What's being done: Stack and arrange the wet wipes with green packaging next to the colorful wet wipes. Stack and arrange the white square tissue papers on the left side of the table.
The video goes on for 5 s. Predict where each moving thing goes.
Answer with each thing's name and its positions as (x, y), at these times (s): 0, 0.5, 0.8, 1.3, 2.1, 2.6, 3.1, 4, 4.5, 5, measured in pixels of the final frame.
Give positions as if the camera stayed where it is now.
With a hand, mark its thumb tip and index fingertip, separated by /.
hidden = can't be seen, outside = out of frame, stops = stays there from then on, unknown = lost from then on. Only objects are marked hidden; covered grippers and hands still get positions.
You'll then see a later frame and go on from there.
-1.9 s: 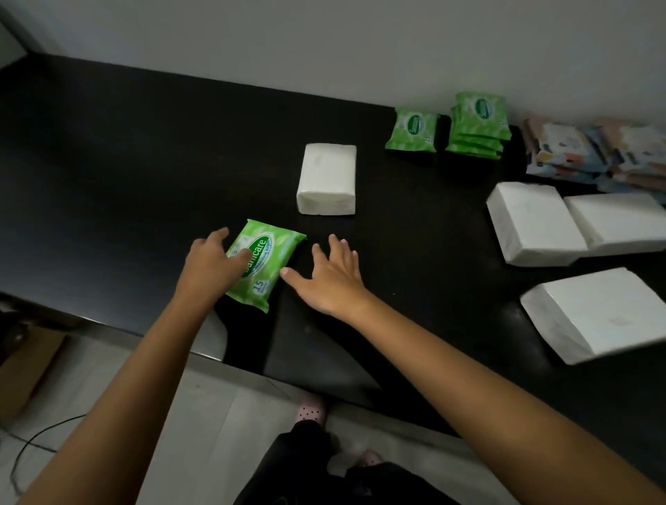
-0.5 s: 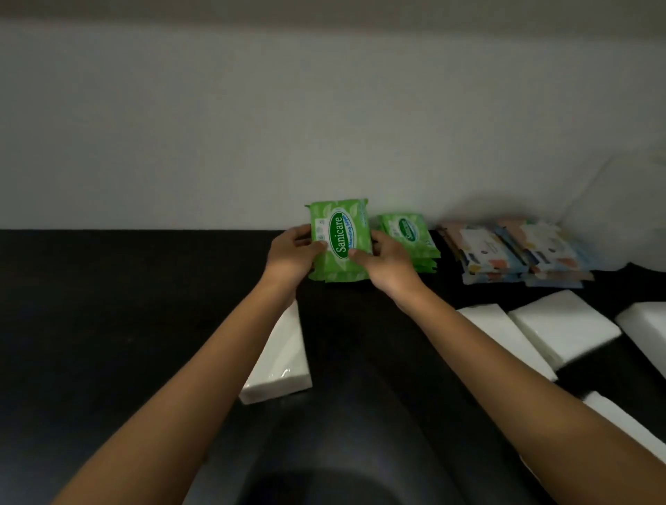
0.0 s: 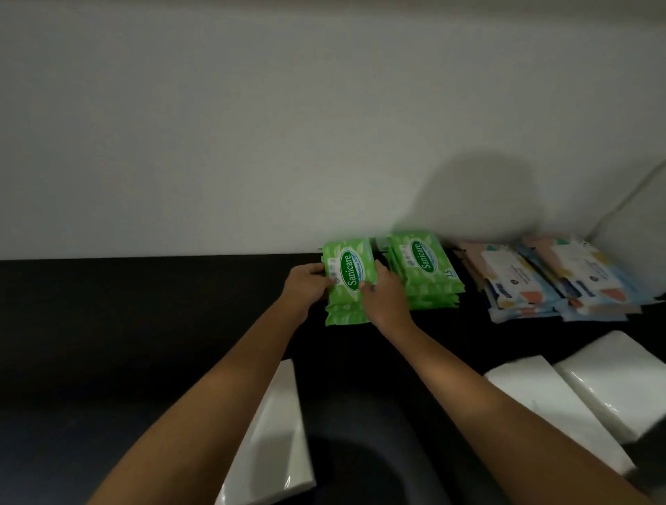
white square tissue pack: (272, 441) (272, 441) (272, 441) (260, 442) (188, 451) (235, 375) (261, 304) stops
white square tissue pack: (559, 409) (559, 409) (559, 409) (559, 409) (559, 409) (559, 409) (559, 409) (559, 409) (541, 421) (480, 394)
left hand: (336, 285)/(331, 271) (336, 285)/(330, 279) (303, 308)/(295, 283) (244, 437)/(223, 402) (172, 414)/(185, 411) (215, 374)/(202, 344) (247, 311)/(232, 285) (323, 326)/(311, 289) (512, 431)/(483, 386) (484, 392)/(449, 359)
right hand: (360, 283)/(365, 266) (367, 288)/(372, 268) (347, 319)/(351, 295) (281, 421)/(295, 396) (188, 435)/(209, 378) (262, 373)/(278, 347) (281, 331)/(298, 301) (378, 335)/(376, 321) (578, 403)/(577, 380) (490, 390)/(497, 362)

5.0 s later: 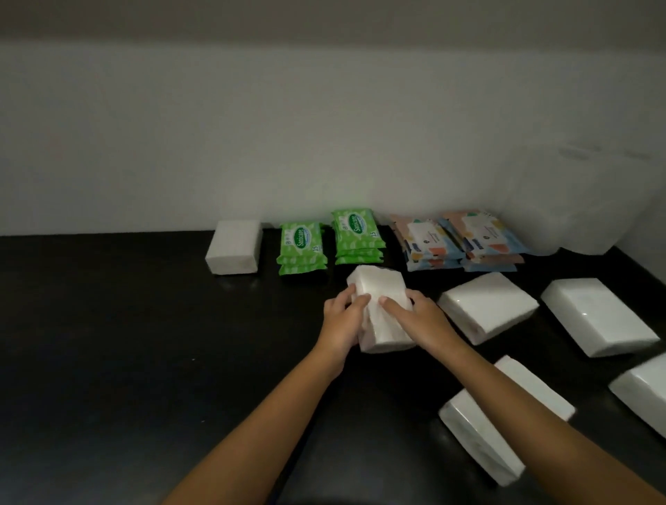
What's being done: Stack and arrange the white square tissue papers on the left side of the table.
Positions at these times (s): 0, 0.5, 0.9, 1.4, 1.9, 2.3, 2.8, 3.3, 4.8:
white square tissue pack: (382, 308) (257, 269) (223, 223) (229, 221) (226, 222) (227, 237) stops
white square tissue pack: (499, 422) (499, 422) (499, 422) (499, 422) (499, 422) (499, 422) (499, 422) (504, 417) (189, 193)
left hand: (370, 293)/(359, 283) (237, 263)/(225, 252) (201, 211)/(204, 208) (213, 214)/(215, 212) (210, 215)/(208, 213) (245, 198)/(243, 185) (435, 315)/(433, 300) (496, 385)/(487, 366) (170, 178)/(180, 177)
right hand: (379, 296)/(398, 289) (274, 264)/(286, 251) (242, 220)/(252, 215) (245, 216)/(253, 219) (243, 209)/(251, 221) (280, 205)/(287, 211) (478, 308)/(479, 302) (532, 405)/(579, 396) (205, 171)/(229, 161)

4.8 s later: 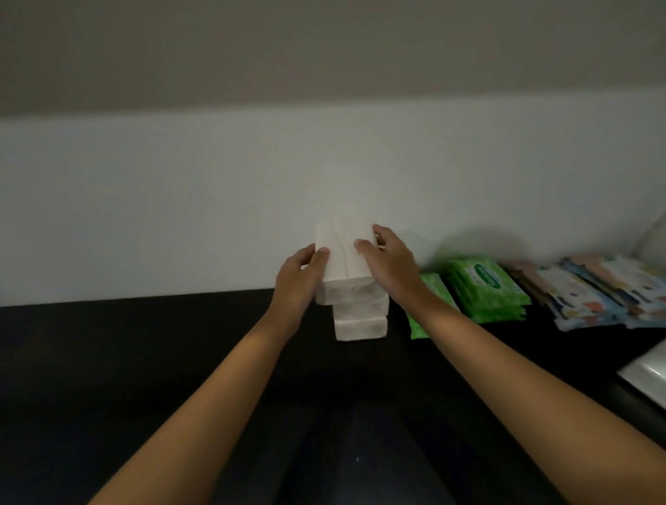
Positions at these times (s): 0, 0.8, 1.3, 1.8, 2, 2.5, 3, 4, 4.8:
white square tissue pack: (647, 374) (647, 374) (647, 374) (647, 374) (647, 374) outside (610, 371) (301, 373) (295, 324)
left hand: (324, 247)/(320, 242) (341, 254)/(331, 254) (332, 234)/(320, 228) (517, 261)/(515, 250) (601, 308)/(590, 296) outside/(627, 334) (614, 370)/(579, 353) (280, 390)/(266, 368) (282, 335)/(272, 324)
right hand: (359, 236)/(372, 222) (367, 243)/(377, 231) (403, 238)/(409, 231) (596, 271)/(587, 264) outside outside (658, 364)/(660, 345) (312, 359)/(329, 340) (308, 342)/(321, 328)

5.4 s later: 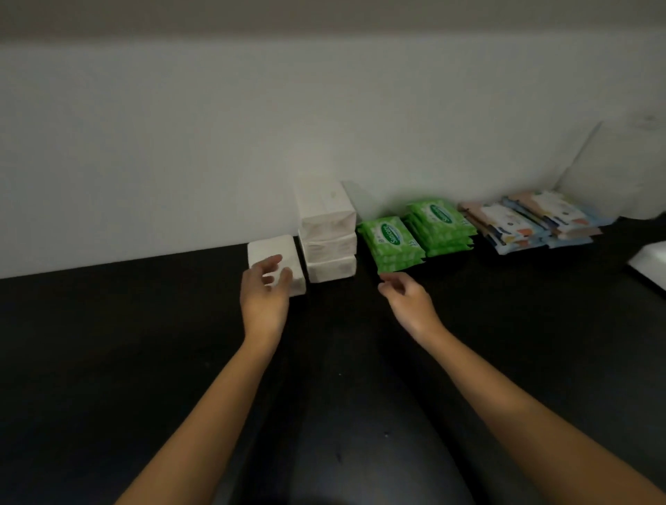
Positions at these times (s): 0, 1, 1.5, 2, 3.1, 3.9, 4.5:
white square tissue pack: outside outside outside outside (338, 308) (264, 259) (274, 251)
left hand: (285, 266)/(278, 252) outside outside outside (326, 337)/(310, 318) (240, 275)/(233, 267) (249, 260)/(242, 255)
right hand: (381, 283)/(380, 275) outside outside outside (357, 307)/(367, 283) (258, 283)/(276, 248) (282, 270)/(296, 252)

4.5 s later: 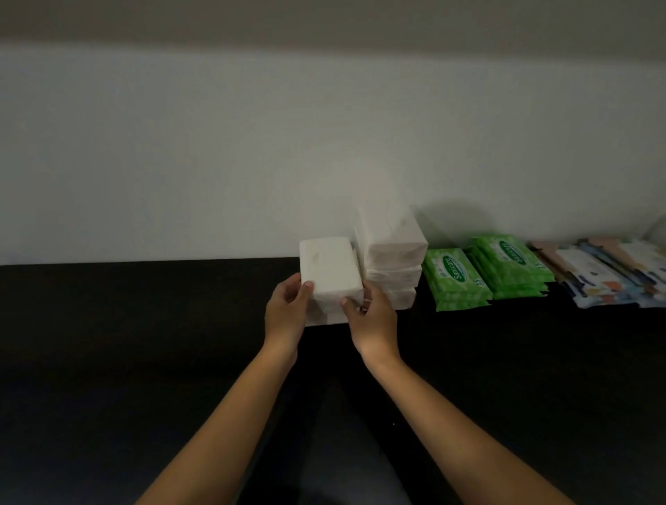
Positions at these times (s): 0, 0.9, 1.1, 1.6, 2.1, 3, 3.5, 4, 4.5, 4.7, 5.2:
white square tissue pack: outside outside outside outside outside outside (505, 370) (353, 305) (329, 259) (330, 254) (331, 253)
left hand: (309, 282)/(299, 273) (444, 320)/(451, 311) (550, 356)/(563, 346) outside outside outside (527, 397)/(484, 360) (342, 322)/(312, 289) (308, 261)/(295, 245) (307, 253)/(293, 241) (310, 264)/(302, 249)
right hand: (341, 297)/(355, 277) (481, 318)/(480, 299) (582, 343)/(579, 322) outside outside outside (551, 395)/(545, 366) (367, 356)/(385, 298) (342, 281)/(356, 257) (339, 274)/(354, 257) (348, 288)/(349, 271)

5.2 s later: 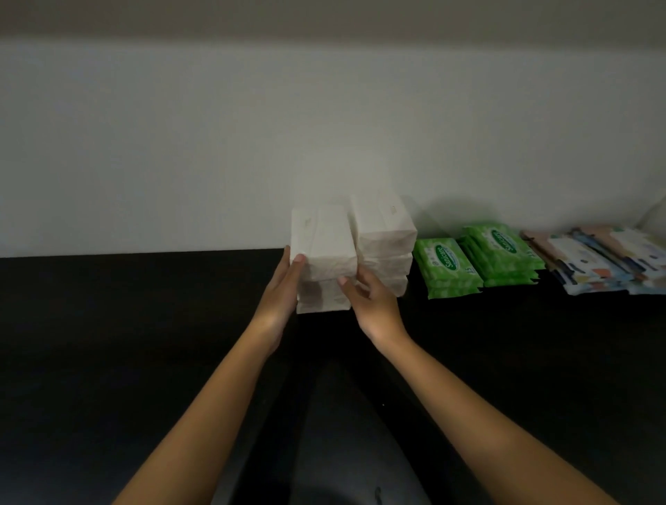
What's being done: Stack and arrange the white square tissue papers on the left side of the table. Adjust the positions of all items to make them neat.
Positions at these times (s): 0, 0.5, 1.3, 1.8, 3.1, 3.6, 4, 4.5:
white square tissue pack: (323, 304) (323, 304) (319, 295) (323, 294) (322, 288) (296, 280) (296, 280) hidden
white square tissue pack: (322, 289) (318, 286) (319, 277) (322, 276) (323, 269) (294, 261) (294, 261) hidden
white square tissue pack: (324, 242) (319, 239) (322, 229) (321, 228) (324, 220) (324, 221) (324, 221) hidden
left hand: (302, 252)/(295, 238) (290, 246)/(286, 238) (290, 244)/(312, 241) (291, 244)/(302, 234) (302, 230)/(304, 231) (371, 235)/(359, 222) (540, 252)/(554, 246) outside
right hand: (339, 275)/(341, 259) (339, 276)/(344, 258) (331, 263)/(338, 266) (415, 234)/(430, 230) (393, 214)/(395, 217) (480, 227)/(475, 229) (644, 244)/(623, 244) outside

